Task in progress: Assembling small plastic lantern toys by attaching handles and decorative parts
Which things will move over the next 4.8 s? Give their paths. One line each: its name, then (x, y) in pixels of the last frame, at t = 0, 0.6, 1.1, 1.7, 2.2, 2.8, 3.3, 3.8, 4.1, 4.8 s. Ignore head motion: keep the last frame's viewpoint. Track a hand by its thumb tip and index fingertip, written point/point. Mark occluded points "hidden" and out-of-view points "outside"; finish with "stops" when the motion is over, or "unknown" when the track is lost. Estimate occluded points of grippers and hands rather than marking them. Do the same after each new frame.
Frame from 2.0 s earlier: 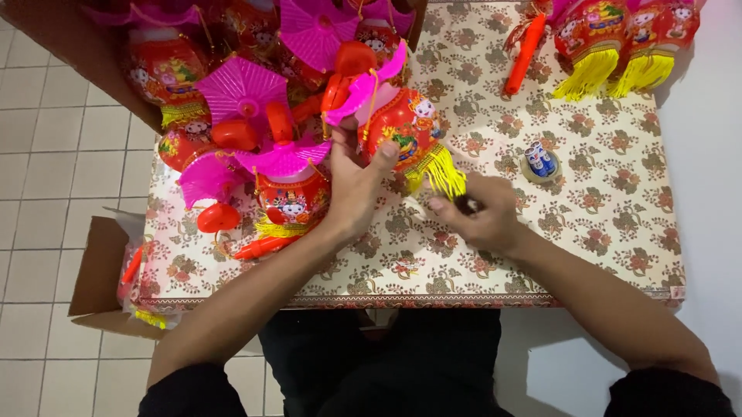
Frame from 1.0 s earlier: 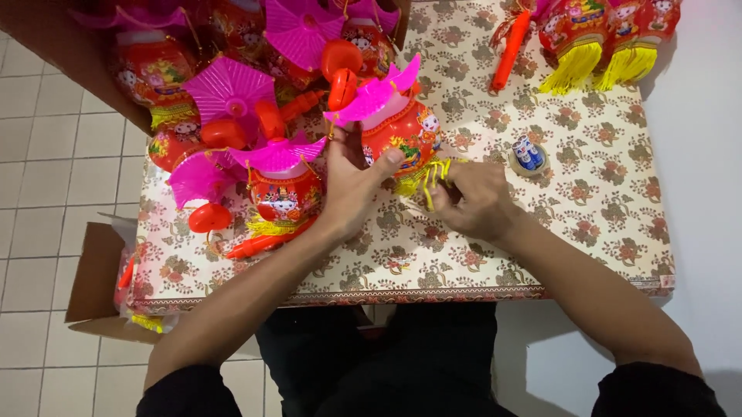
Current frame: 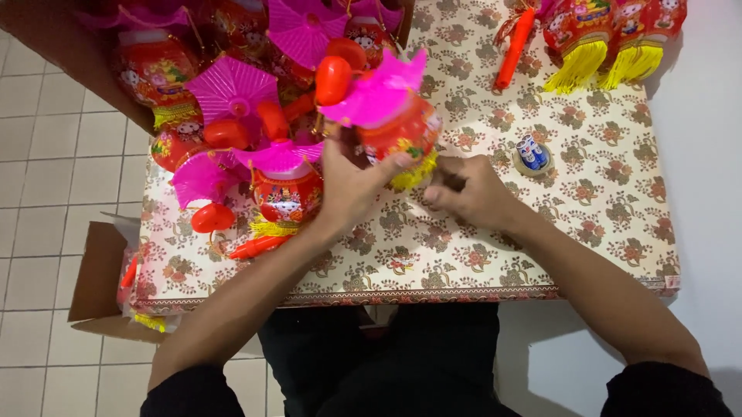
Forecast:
red toy lantern with pink roof and yellow fringe: (394, 124) (393, 123) (388, 118) (389, 130) (398, 131) (397, 137) (394, 132) (400, 141) (400, 138) (392, 132)
left hand: (415, 160)/(361, 99) (393, 169)/(346, 118) (397, 153)/(350, 105) (418, 175)/(373, 109) (403, 177)/(380, 162) (425, 185)/(404, 136) (405, 178)/(369, 112) (398, 191)/(380, 121) (410, 181)/(389, 121) (375, 160)/(377, 133)
right hand: (413, 192)/(427, 198) (426, 187)/(445, 163) (411, 201)/(414, 199) (402, 206)/(418, 214) (404, 198)/(422, 221) (388, 213)/(413, 214) (391, 205)/(413, 215) (405, 214)/(431, 217) (434, 178)/(447, 189) (465, 157)/(459, 162)

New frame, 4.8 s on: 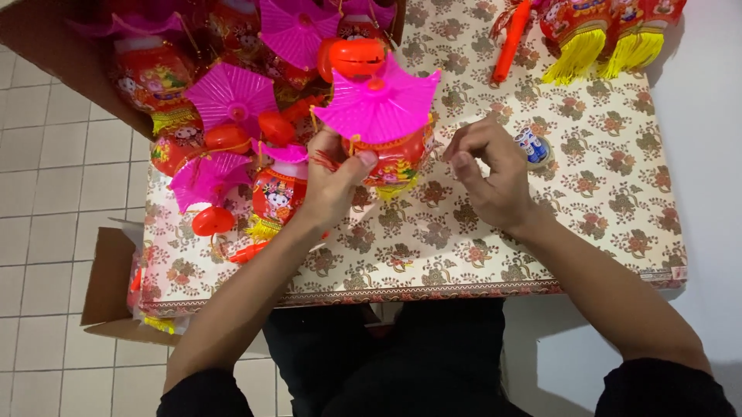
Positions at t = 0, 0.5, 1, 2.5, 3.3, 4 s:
red toy lantern with pink roof and yellow fringe: (385, 130) (412, 148) (419, 151) (426, 149) (390, 122) (377, 129)
left hand: (369, 158)/(370, 131) (406, 177)/(407, 149) (421, 187)/(413, 135) (438, 188)/(406, 130) (400, 152)/(369, 106) (363, 150)/(352, 108)
right hand: (459, 153)/(454, 158) (453, 174)/(456, 147) (463, 153)/(468, 153) (457, 147)/(458, 138) (459, 147)/(449, 131) (420, 185)/(421, 186)

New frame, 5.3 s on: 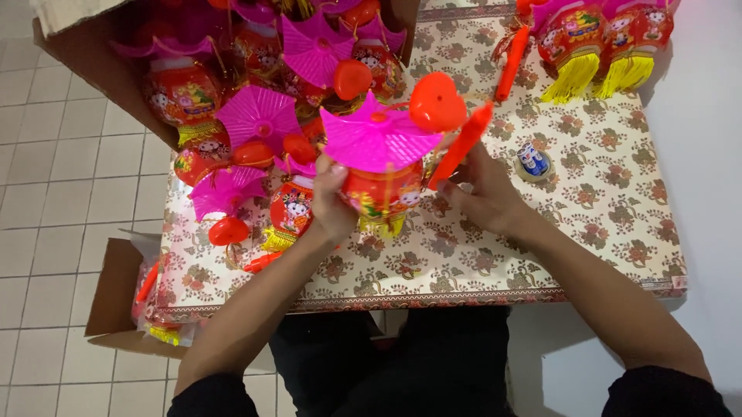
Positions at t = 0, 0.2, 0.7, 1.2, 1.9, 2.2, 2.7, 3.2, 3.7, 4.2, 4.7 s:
red toy lantern with pink roof and yellow fringe: (380, 162) (405, 154) (404, 164) (398, 141) (388, 143) (356, 137) stops
orange-red plastic lantern handle: (460, 146) (464, 142) (474, 133) (514, 104) (498, 120) (466, 150) (434, 182) (433, 175) (431, 175) (428, 178) (428, 188)
left hand: (340, 167)/(362, 144) (389, 176)/(390, 132) (377, 181)/(390, 139) (416, 171)/(409, 126) (373, 162)/(388, 156) (419, 169)/(411, 120) (436, 193)/(426, 166) (435, 186)/(424, 161) (436, 186)/(427, 162) (433, 187)/(422, 168) (438, 191)/(420, 180)
right hand: (442, 193)/(439, 163) (445, 178)/(451, 137) (458, 159)/(446, 138) (538, 102)/(509, 110) (516, 116)/(496, 107) (495, 150)/(469, 143) (453, 187)/(439, 168) (448, 179)/(440, 165) (445, 180)/(439, 164) (435, 186)/(431, 169) (435, 198)/(431, 169)

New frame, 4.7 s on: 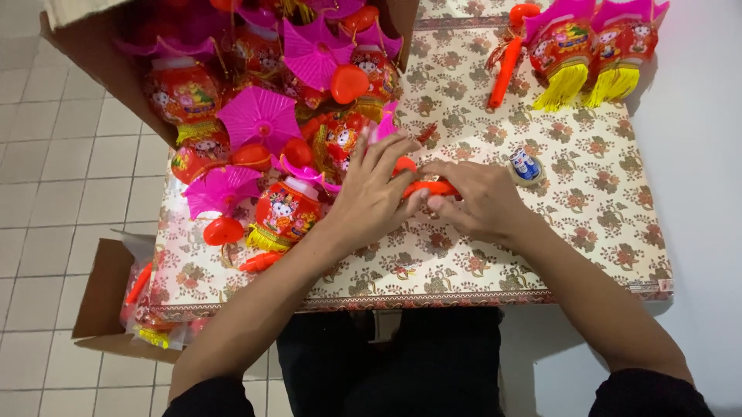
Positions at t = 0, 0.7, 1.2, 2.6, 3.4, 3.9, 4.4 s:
orange-red plastic lantern handle: (422, 189) (413, 183) (429, 195) stops
blue and white battery: (521, 167) (521, 167) hidden (487, 163) (466, 177) hidden hidden
blue and white battery: (530, 166) (530, 166) (530, 166) (530, 166) (530, 166) (530, 166) (490, 143)
left hand: (431, 191)/(414, 181) (419, 192)/(430, 176) (435, 209)/(429, 185) (433, 207)/(423, 186) (435, 206)/(417, 191) (436, 203)/(416, 185) (437, 208)/(419, 192)
right hand: (428, 199)/(424, 171) (441, 186)/(445, 161) (459, 187)/(457, 168) (486, 172)/(490, 147) (454, 186)/(448, 156) (494, 170)/(507, 141) (504, 145)/(489, 125)

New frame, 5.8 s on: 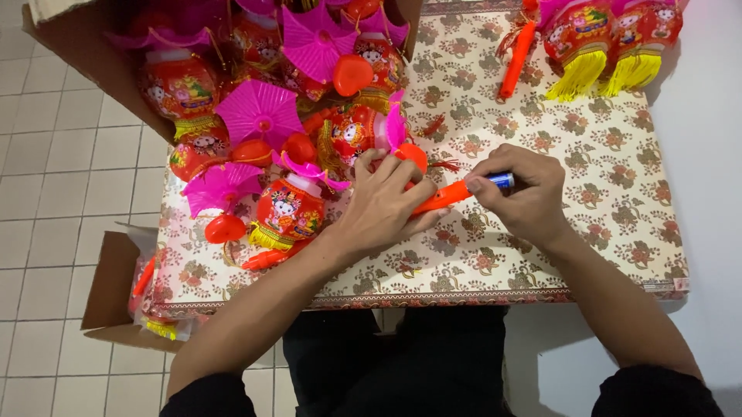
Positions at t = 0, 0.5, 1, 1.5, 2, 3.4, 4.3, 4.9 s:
red toy lantern with pink roof and yellow fringe: (359, 132) (359, 132) (359, 132) (359, 132) (359, 132) (359, 132) (390, 137) (425, 139)
orange-red plastic lantern handle: (442, 198) (441, 197) (419, 185) (438, 190) (448, 193) (461, 222) (509, 128) (511, 121)
blue and white battery: (496, 182) (465, 184) (438, 178) hidden hidden hidden hidden hidden
left hand: (448, 210)/(428, 193) (448, 214)/(428, 194) (429, 200)/(425, 168) (426, 199)/(432, 190) (431, 199)/(436, 194) (437, 227)/(448, 231) (389, 171)/(399, 121) (402, 169)/(404, 134)
right hand: (468, 178)/(471, 178) (442, 206)/(432, 171) (454, 179)/(428, 173) (446, 206)/(441, 180) (457, 175)/(445, 180) (456, 211)/(467, 244) (533, 116)/(487, 108) (523, 132)/(490, 114)

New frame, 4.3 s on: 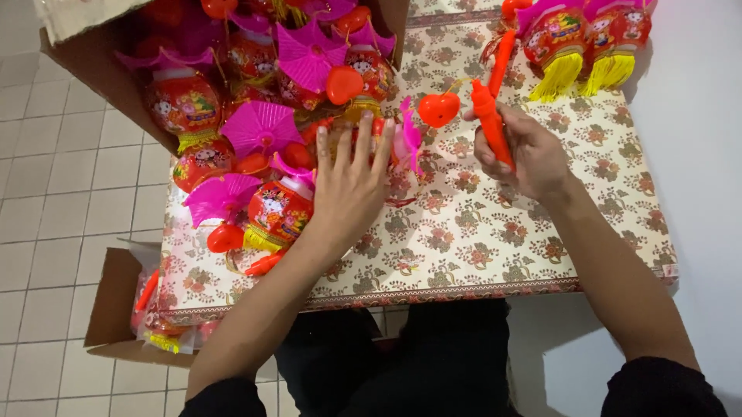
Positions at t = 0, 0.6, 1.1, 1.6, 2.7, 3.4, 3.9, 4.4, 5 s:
red toy lantern with pink roof and yellow fringe: (380, 139) (414, 138) (420, 148) (411, 148) (406, 148) (414, 150) (382, 160) stops
orange-red plastic lantern handle: (492, 125) (492, 118) (506, 120) (501, 134) (499, 140) (480, 116) (437, 168) (425, 190) (422, 189)
left hand: (381, 172)/(387, 123) (393, 168)/(393, 135) (389, 170)/(384, 131) (375, 161)/(372, 124) (373, 155)/(378, 123) (393, 161)/(386, 128) (406, 174)/(405, 147) (426, 194)/(425, 173) (424, 193)/(414, 169)
right hand: (512, 112)/(470, 108) (503, 127)/(473, 113) (526, 126)/(486, 140) (519, 130)/(485, 154) (520, 137)/(482, 159) (492, 118)/(472, 133) (445, 172)/(436, 175) (445, 188)/(426, 193) (436, 204)/(430, 182)

